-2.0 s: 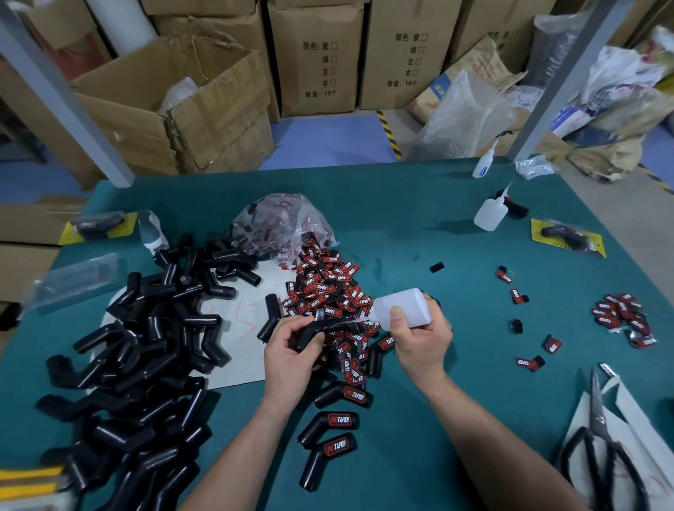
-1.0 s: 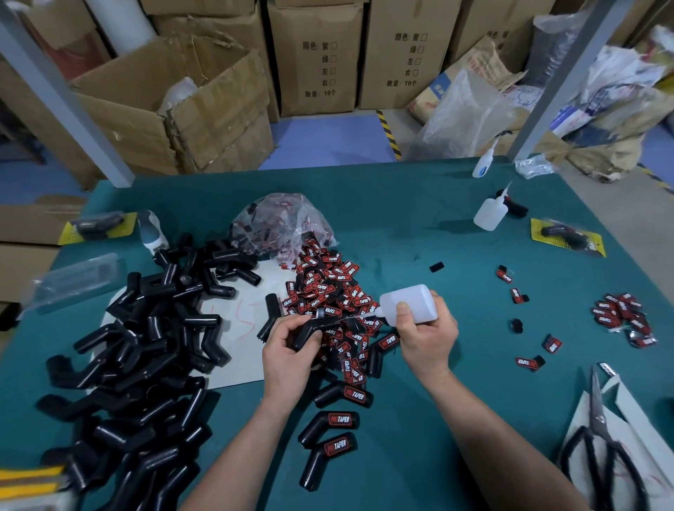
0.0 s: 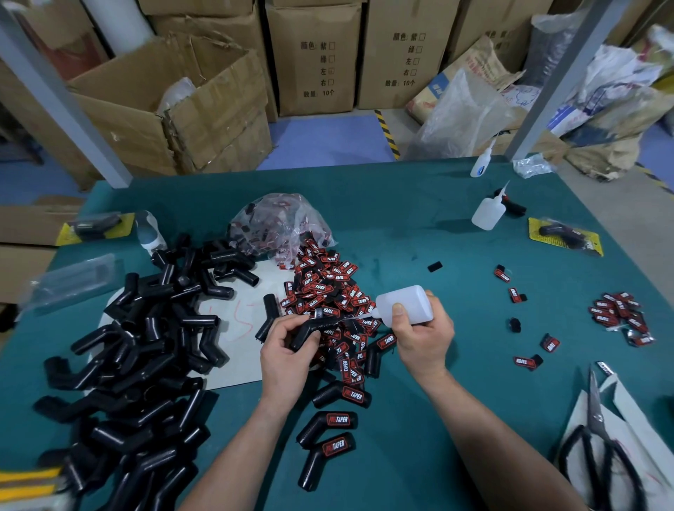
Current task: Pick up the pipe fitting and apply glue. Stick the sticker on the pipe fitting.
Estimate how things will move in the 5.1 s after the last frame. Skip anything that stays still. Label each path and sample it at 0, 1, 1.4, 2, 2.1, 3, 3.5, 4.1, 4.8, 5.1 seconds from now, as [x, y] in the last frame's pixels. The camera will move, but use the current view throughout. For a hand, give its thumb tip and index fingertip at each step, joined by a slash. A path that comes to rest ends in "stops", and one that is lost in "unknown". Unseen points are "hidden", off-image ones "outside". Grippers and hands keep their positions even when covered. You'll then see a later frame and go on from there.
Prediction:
white plastic glue bottle: [402, 307] [403, 307] [409, 306] [402, 309] [400, 311] [398, 310] [396, 313] [392, 298] stops
black angled pipe fitting: [311, 327] [311, 327] [311, 325] [312, 325] [313, 326] [315, 328] [316, 329] [309, 322] [299, 315] [300, 315]
left hand: [316, 332]/[312, 316] [317, 334]/[312, 319] [316, 333]/[313, 315] [317, 333]/[311, 316] [318, 334]/[315, 318] [321, 335]/[318, 317] [322, 336]/[319, 319] [316, 329]/[307, 313] [301, 323]/[291, 310] [303, 323]/[291, 310]
right hand: [398, 302]/[405, 305] [399, 302]/[406, 306] [404, 302]/[413, 304] [396, 305]/[403, 306] [395, 307]/[402, 306] [394, 308]/[401, 303] [389, 308]/[399, 300] [383, 304]/[385, 291] [337, 315]/[335, 310] [335, 310]/[329, 306]

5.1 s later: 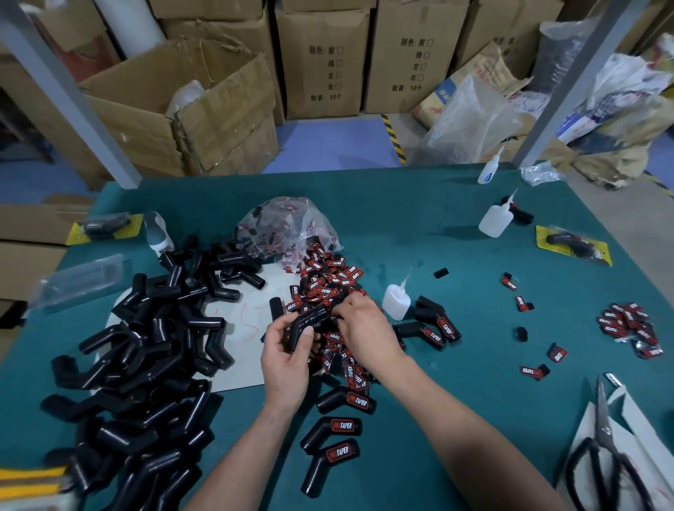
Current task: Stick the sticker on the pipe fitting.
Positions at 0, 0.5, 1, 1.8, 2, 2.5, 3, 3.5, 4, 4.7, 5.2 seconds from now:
black angled pipe fitting: [305, 319] [305, 320] [306, 320] [314, 330] [315, 331] [314, 331] [313, 331] [308, 326] [310, 329] [314, 332] [317, 333]
left hand: [308, 327]/[297, 314] [307, 329]/[297, 314] [308, 330]/[298, 315] [323, 337]/[314, 317] [323, 335]/[314, 316] [325, 335]/[316, 315] [322, 334]/[316, 316] [314, 328]/[307, 313] [318, 330]/[311, 313] [321, 335]/[316, 317] [325, 340]/[321, 319]
right hand: [341, 315]/[335, 310] [344, 326]/[342, 323] [343, 318]/[340, 311] [337, 321]/[333, 316] [333, 325]/[329, 322] [330, 326]/[327, 322] [330, 327]/[327, 323] [339, 317]/[339, 320] [326, 326]/[326, 323] [325, 333]/[328, 337] [324, 331]/[323, 327]

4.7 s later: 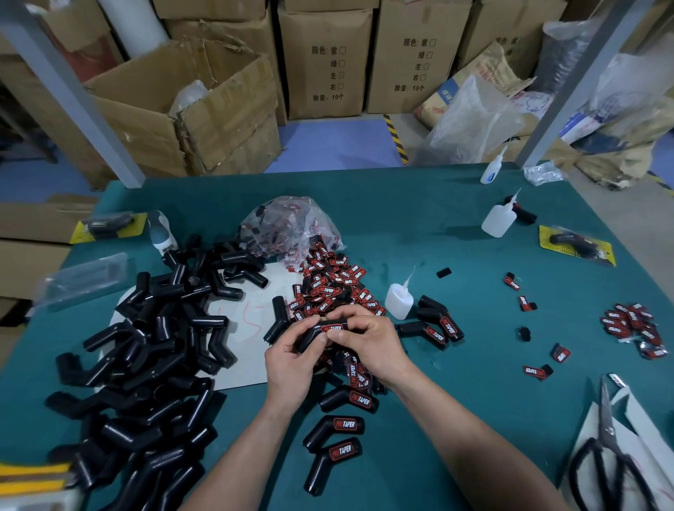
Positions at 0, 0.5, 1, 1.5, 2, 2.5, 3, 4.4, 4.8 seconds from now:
left hand: [324, 334]/[319, 316] [328, 339]/[324, 317] [320, 335]/[315, 319] [318, 331]/[315, 321] [317, 334]/[315, 331] [319, 334]/[318, 332] [316, 330]/[314, 329] [328, 336]/[329, 322] [321, 330]/[323, 318]
right hand: [328, 332]/[330, 335] [327, 330]/[326, 326] [330, 329]/[330, 332] [327, 331]/[325, 335] [321, 336]/[320, 338] [322, 338]/[318, 333] [326, 334]/[327, 336] [341, 320]/[334, 328] [340, 319]/[331, 321]

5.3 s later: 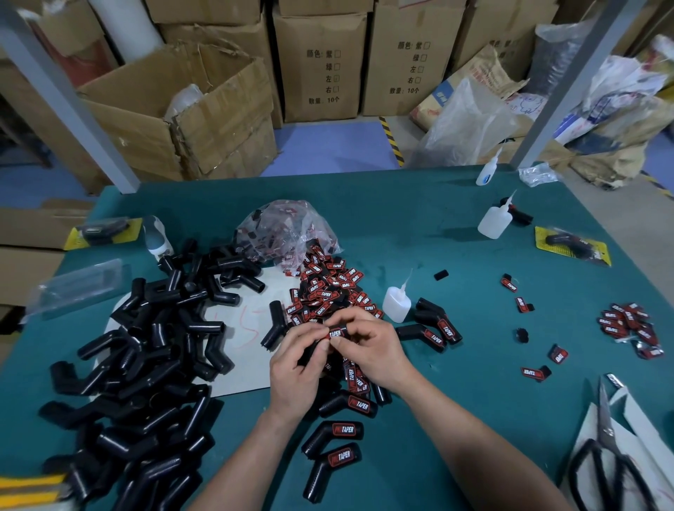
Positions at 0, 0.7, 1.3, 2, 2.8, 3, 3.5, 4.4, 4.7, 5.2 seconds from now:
right hand: [330, 333]/[333, 340] [338, 327]/[334, 331] [341, 324]/[337, 334] [341, 322]/[334, 333] [336, 326]/[328, 323] [336, 327]/[329, 325] [337, 328]/[329, 328] [334, 327]/[334, 334] [336, 329]/[330, 331] [335, 330]/[329, 330]

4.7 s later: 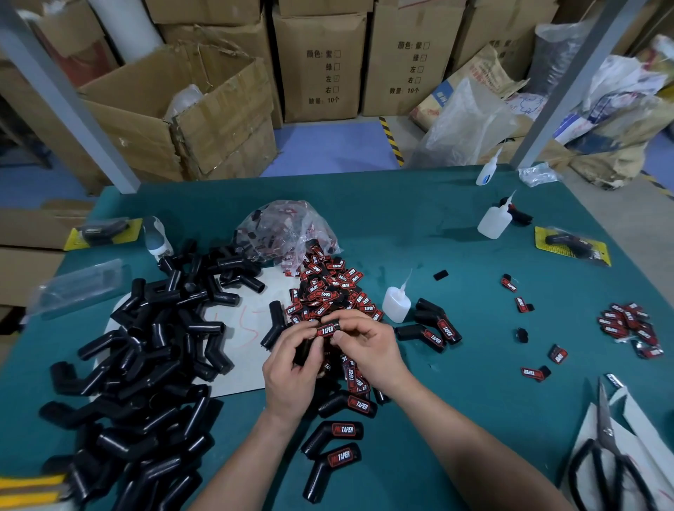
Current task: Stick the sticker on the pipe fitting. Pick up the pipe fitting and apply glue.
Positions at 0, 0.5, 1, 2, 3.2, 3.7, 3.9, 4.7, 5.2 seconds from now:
white plastic glue bottle: [396, 305] [396, 305] [396, 305] [396, 305] [375, 331] [384, 313] [414, 311] [409, 320] [410, 320]
black angled pipe fitting: [316, 335] [317, 335] [324, 346] [336, 386] stops
red and black logo sticker: [327, 330] [329, 330] [336, 344] [350, 383] stops
black angled pipe fitting: hidden hidden hidden hidden [329, 339] [323, 329] [314, 330] [318, 335] [319, 335]
left hand: [316, 335]/[314, 330] [316, 335]/[315, 330] [317, 346]/[320, 332] [252, 320]/[249, 309] [322, 334]/[314, 305] [320, 336]/[314, 316] [317, 340]/[310, 321] [322, 342]/[315, 324] [322, 342]/[317, 324]
right hand: [335, 330]/[330, 331] [335, 330]/[329, 330] [333, 351]/[330, 333] [337, 338]/[332, 324] [370, 339]/[378, 320] [381, 321]/[385, 307] [414, 310]/[411, 307] stops

